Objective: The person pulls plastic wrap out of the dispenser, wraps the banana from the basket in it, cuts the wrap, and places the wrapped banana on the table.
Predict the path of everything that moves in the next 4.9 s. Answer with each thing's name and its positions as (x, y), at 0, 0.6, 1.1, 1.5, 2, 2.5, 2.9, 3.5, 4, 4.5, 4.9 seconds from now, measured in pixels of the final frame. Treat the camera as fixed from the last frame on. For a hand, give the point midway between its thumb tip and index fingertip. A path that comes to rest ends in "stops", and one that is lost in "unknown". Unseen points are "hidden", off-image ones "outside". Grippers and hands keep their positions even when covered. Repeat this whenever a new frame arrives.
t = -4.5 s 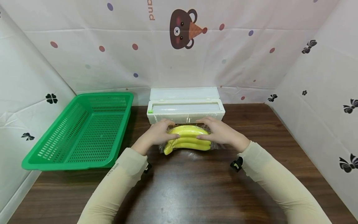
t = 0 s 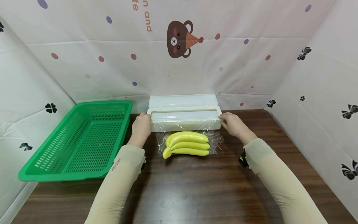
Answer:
left hand: (149, 121) (149, 121) (149, 122) (149, 122) (151, 121) (154, 120) (155, 120) stops

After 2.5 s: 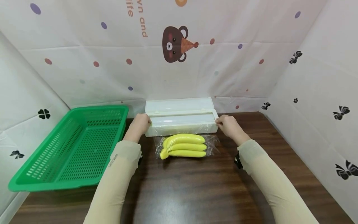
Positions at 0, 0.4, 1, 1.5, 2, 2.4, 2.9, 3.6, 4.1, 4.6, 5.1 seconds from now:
left hand: (150, 124) (152, 124) (153, 123) (153, 125) (153, 123) (154, 123) stops

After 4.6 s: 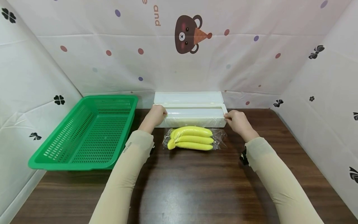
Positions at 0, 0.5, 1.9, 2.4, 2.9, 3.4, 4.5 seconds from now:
left hand: (167, 114) (165, 116) (169, 118) (170, 117) (171, 117) (171, 118) (174, 118)

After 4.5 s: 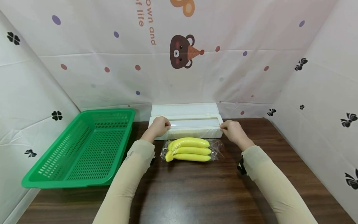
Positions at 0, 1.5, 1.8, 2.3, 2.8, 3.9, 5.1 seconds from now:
left hand: (171, 128) (175, 128) (175, 128) (174, 127) (176, 127) (184, 127) (188, 127)

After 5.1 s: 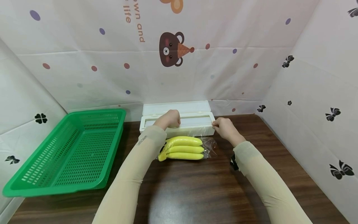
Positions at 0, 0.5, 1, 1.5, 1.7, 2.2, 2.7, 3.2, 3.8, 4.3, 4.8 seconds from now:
left hand: (180, 126) (180, 125) (183, 124) (184, 123) (183, 124) (183, 124) (183, 124) (185, 125) (185, 125) (188, 125) (191, 125)

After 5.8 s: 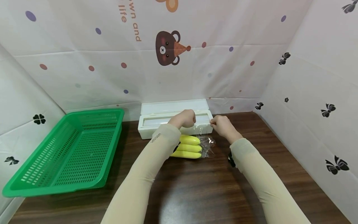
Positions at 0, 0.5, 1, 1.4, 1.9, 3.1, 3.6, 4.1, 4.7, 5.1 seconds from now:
left hand: (194, 123) (196, 123) (196, 123) (198, 123) (198, 122) (204, 122) (207, 122) (210, 124) (212, 124) (215, 125)

